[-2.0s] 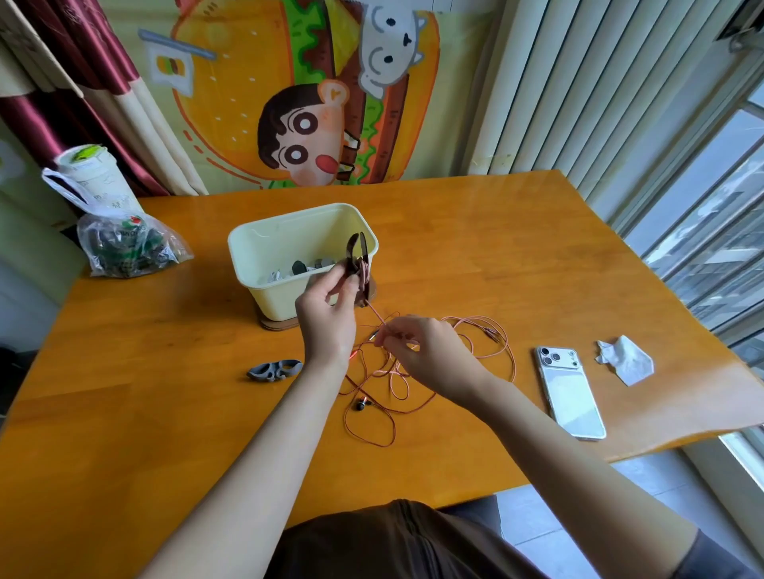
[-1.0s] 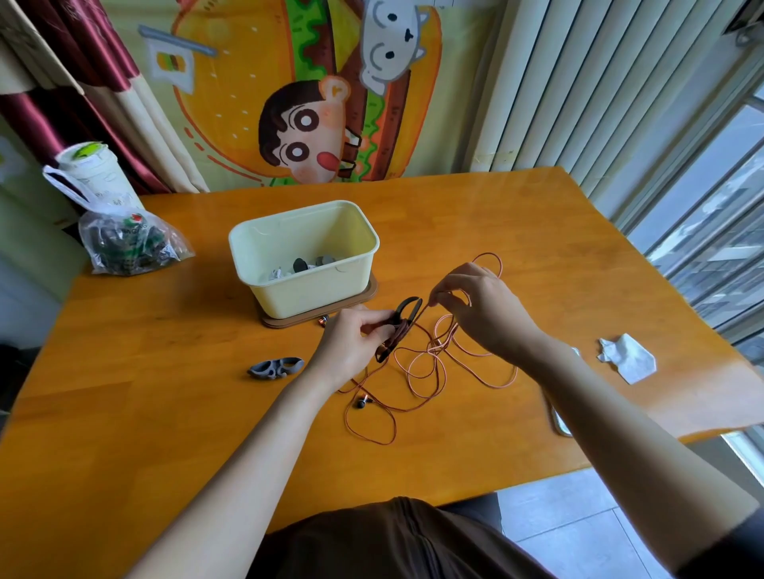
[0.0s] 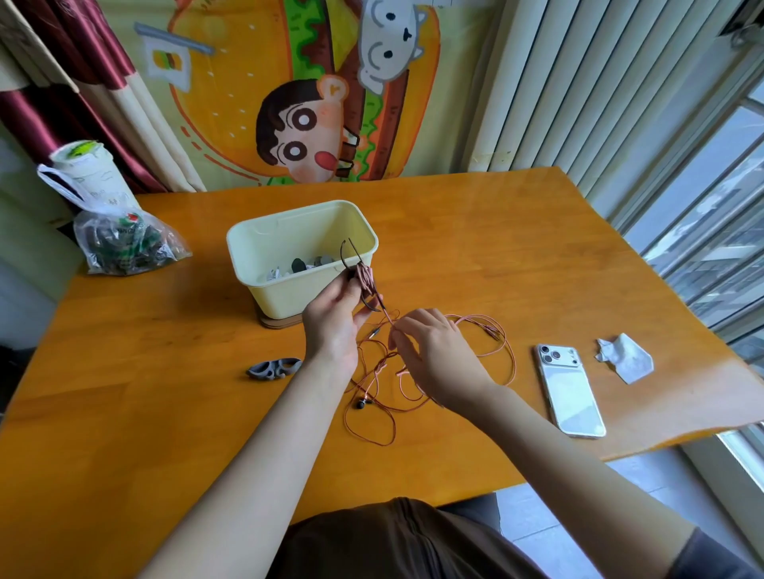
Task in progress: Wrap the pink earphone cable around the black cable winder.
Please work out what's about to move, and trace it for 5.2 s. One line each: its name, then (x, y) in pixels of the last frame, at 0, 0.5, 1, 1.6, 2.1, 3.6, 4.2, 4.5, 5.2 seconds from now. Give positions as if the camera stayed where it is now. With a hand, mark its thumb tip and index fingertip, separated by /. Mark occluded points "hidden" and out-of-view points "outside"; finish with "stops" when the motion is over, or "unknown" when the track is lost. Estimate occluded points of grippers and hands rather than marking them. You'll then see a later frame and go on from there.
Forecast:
black cable winder: (364, 279) (383, 315) (399, 357) (361, 275) (340, 265) (331, 281) (386, 319) (399, 299) (359, 279)
pink earphone cable: (392, 325) (417, 360) (433, 363) (394, 335) (405, 355) (460, 335) (450, 353) (444, 355) (377, 329)
left hand: (358, 282)/(361, 264) (368, 317)/(370, 295) (398, 355)/(413, 337) (357, 284)/(364, 263) (338, 273)/(344, 255) (329, 283)/(327, 269) (377, 322)/(384, 300) (396, 301)/(412, 283) (350, 284)/(354, 266)
right hand: (393, 330)/(389, 338) (407, 338)/(406, 339) (430, 339)/(433, 334) (394, 341)/(387, 337) (410, 360)/(401, 362) (388, 329)/(377, 336) (409, 288)/(413, 293) (411, 285)/(413, 306) (379, 323)/(372, 334)

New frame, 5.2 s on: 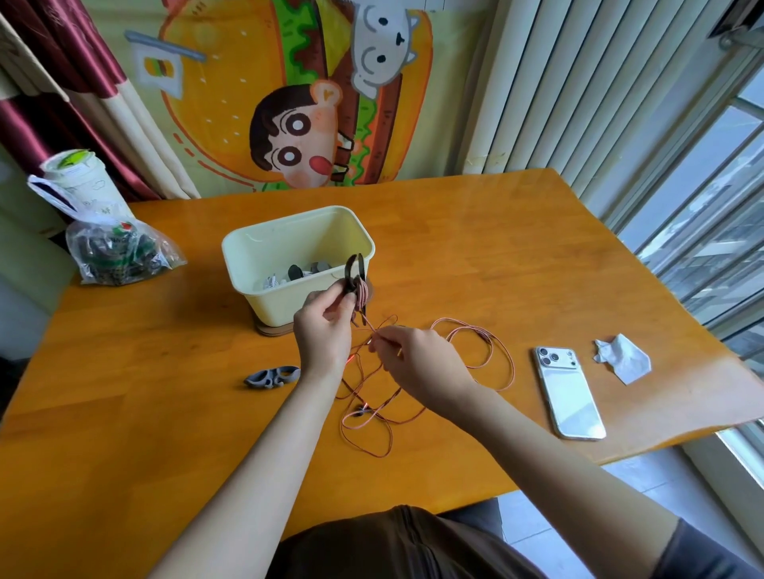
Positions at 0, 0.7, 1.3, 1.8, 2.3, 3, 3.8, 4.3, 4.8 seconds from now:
black cable winder: (357, 286) (388, 352) (392, 352) (396, 332) (367, 297) (358, 291) (359, 302) (389, 354) (391, 323)
pink earphone cable: (376, 337) (429, 384) (431, 353) (431, 386) (402, 328) (451, 345) (453, 347) (451, 364) (468, 340)
left hand: (347, 292)/(351, 274) (379, 349)/(389, 333) (385, 350)/(398, 334) (388, 328)/(405, 324) (360, 299)/(371, 278) (357, 291)/(365, 278) (361, 304)/(362, 290) (390, 368)/(389, 341) (396, 328)/(403, 312)
right hand: (377, 331)/(371, 342) (425, 330)/(409, 325) (420, 317)/(419, 316) (414, 312)/(413, 311) (398, 324)/(393, 326) (376, 362)/(374, 319) (382, 339)/(372, 345) (409, 326)/(418, 328) (405, 330)/(400, 350)

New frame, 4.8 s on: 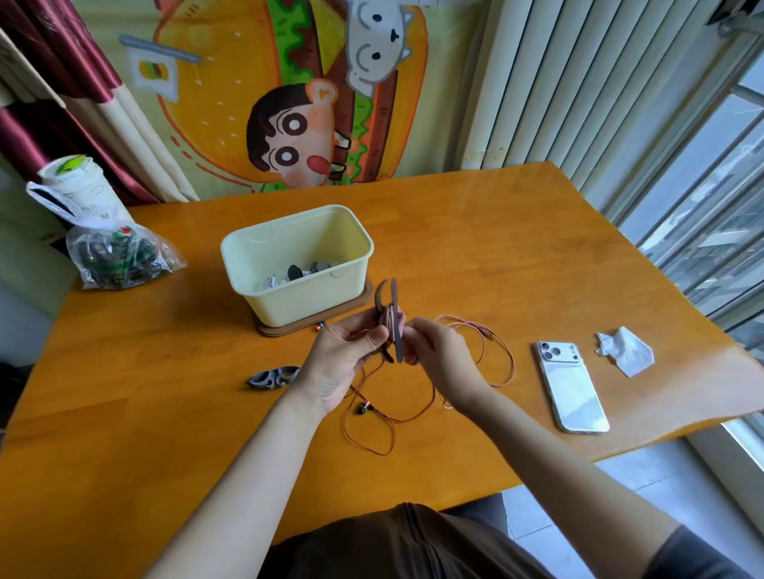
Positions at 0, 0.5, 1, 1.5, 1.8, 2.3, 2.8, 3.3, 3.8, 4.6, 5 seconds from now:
black cable winder: (390, 321) (360, 303) (380, 343) (400, 384) (387, 329) (349, 299) (311, 298) (346, 297) (342, 304) (395, 364) (400, 361)
pink earphone cable: (468, 337) (454, 341) (405, 386) (417, 381) (406, 382) (390, 358) (434, 341) (447, 334) (381, 350) (419, 349) (417, 348)
left hand: (395, 326)/(402, 309) (368, 308)/(364, 290) (371, 356)/(369, 327) (398, 396)/(405, 369) (386, 336)/(398, 320) (350, 306)/(355, 294) (315, 306)/(312, 294) (349, 307)/(345, 291) (349, 309)/(344, 296) (397, 372)/(401, 355) (398, 364)/(408, 349)
right hand: (404, 327)/(400, 348) (381, 341)/(376, 346) (407, 372)/(407, 380) (425, 344)/(425, 342) (397, 333)/(400, 335) (391, 363)/(390, 359) (455, 346)/(430, 332) (385, 373)/(377, 318) (384, 346)/(374, 356) (416, 325)/(417, 324) (412, 330)/(412, 347)

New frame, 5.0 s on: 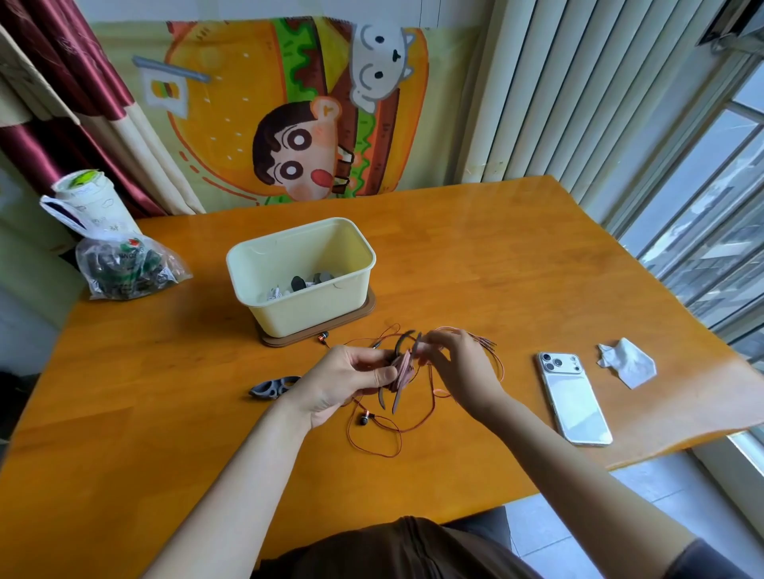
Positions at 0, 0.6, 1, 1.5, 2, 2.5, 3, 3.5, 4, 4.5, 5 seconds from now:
black cable winder: (401, 370) (351, 310) (375, 339) (384, 389) (382, 316) (359, 316) (390, 367) (370, 317) (337, 313) (388, 372) (392, 368)
pink earphone cable: (418, 358) (445, 346) (397, 366) (448, 362) (453, 352) (443, 355) (433, 358) (441, 354) (374, 374) (436, 393) (438, 388)
left hand: (399, 373)/(410, 359) (352, 313)/(353, 305) (373, 352)/(365, 327) (383, 400)/(383, 370) (382, 319)/(394, 304) (360, 327)/(355, 310) (388, 373)/(397, 354) (366, 324)/(378, 315) (336, 318)/(332, 309) (389, 374)/(391, 356) (384, 367)/(400, 359)
right hand: (413, 340)/(413, 357) (381, 350)/(373, 370) (399, 360)/(398, 362) (432, 334)/(429, 334) (403, 351)/(396, 365) (368, 367)/(367, 372) (407, 331)/(411, 327) (392, 355)/(389, 373) (374, 374)/(371, 385) (408, 345)/(405, 346) (411, 339)/(412, 344)

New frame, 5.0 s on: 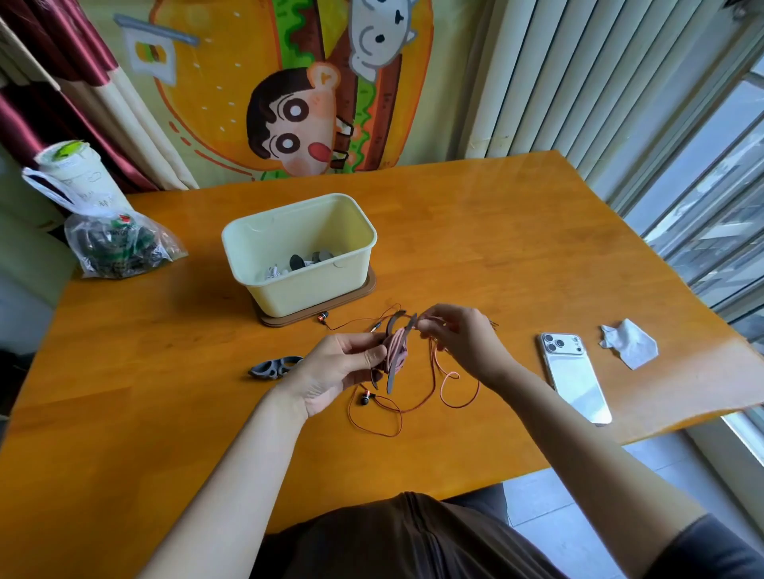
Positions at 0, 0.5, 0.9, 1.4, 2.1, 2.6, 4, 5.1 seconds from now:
black cable winder: (395, 350) (371, 303) (312, 278) (368, 289) (365, 290) (355, 290) (353, 292) (386, 307)
pink earphone cable: (442, 370) (411, 326) (396, 345) (418, 336) (385, 319) (377, 331) (377, 334) (407, 314)
left hand: (387, 349)/(403, 340) (363, 310)/(375, 300) (306, 281)/(327, 275) (366, 297)/(369, 281) (361, 298)/(363, 283) (355, 297)/(349, 279) (352, 296)/(345, 281) (379, 318)/(392, 295)
right hand: (414, 320)/(416, 326) (397, 321)/(387, 334) (410, 360)/(403, 383) (408, 407)/(414, 357) (396, 317)/(389, 298) (379, 334)/(372, 344) (385, 338)/(373, 350) (411, 307)/(407, 324)

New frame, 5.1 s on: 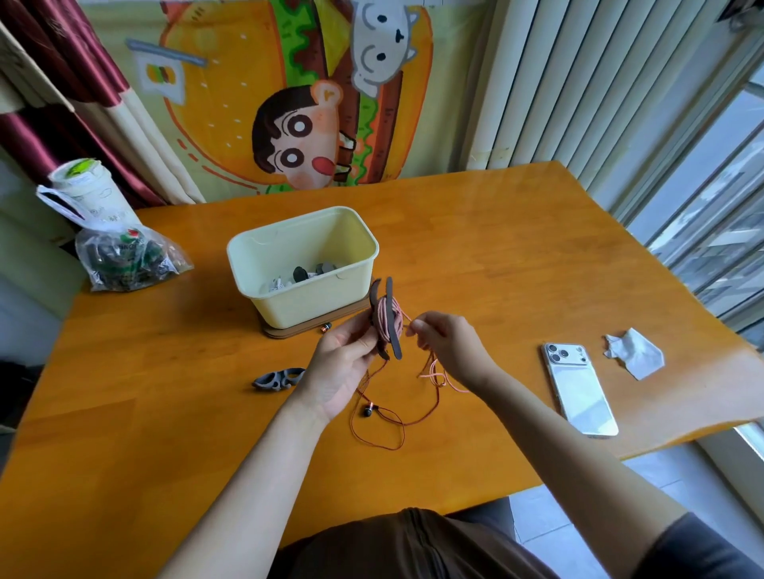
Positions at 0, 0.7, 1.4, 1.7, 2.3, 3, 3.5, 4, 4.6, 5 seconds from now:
black cable winder: (387, 319) (366, 309) (400, 350) (416, 318) (358, 305) (392, 369) (369, 392) (381, 372) (372, 300) (363, 315)
pink earphone cable: (408, 325) (366, 351) (410, 346) (420, 319) (368, 325) (407, 374) (420, 357) (426, 339) (385, 319) (373, 335)
left hand: (380, 329)/(393, 306) (354, 323)/(351, 298) (390, 358)/(398, 323) (413, 331)/(423, 308) (356, 315)/(354, 296) (376, 369)/(387, 344) (351, 392)/(364, 368) (367, 378)/(372, 351) (371, 310)/(375, 289) (353, 329)/(351, 304)
right hand: (413, 318)/(408, 335) (368, 359)/(368, 363) (424, 315)/(425, 314) (415, 311)/(410, 321) (383, 358)/(377, 373) (422, 363)/(422, 358) (447, 339)/(442, 344) (469, 307)/(462, 312) (402, 344)/(397, 352) (391, 344)/(387, 357)

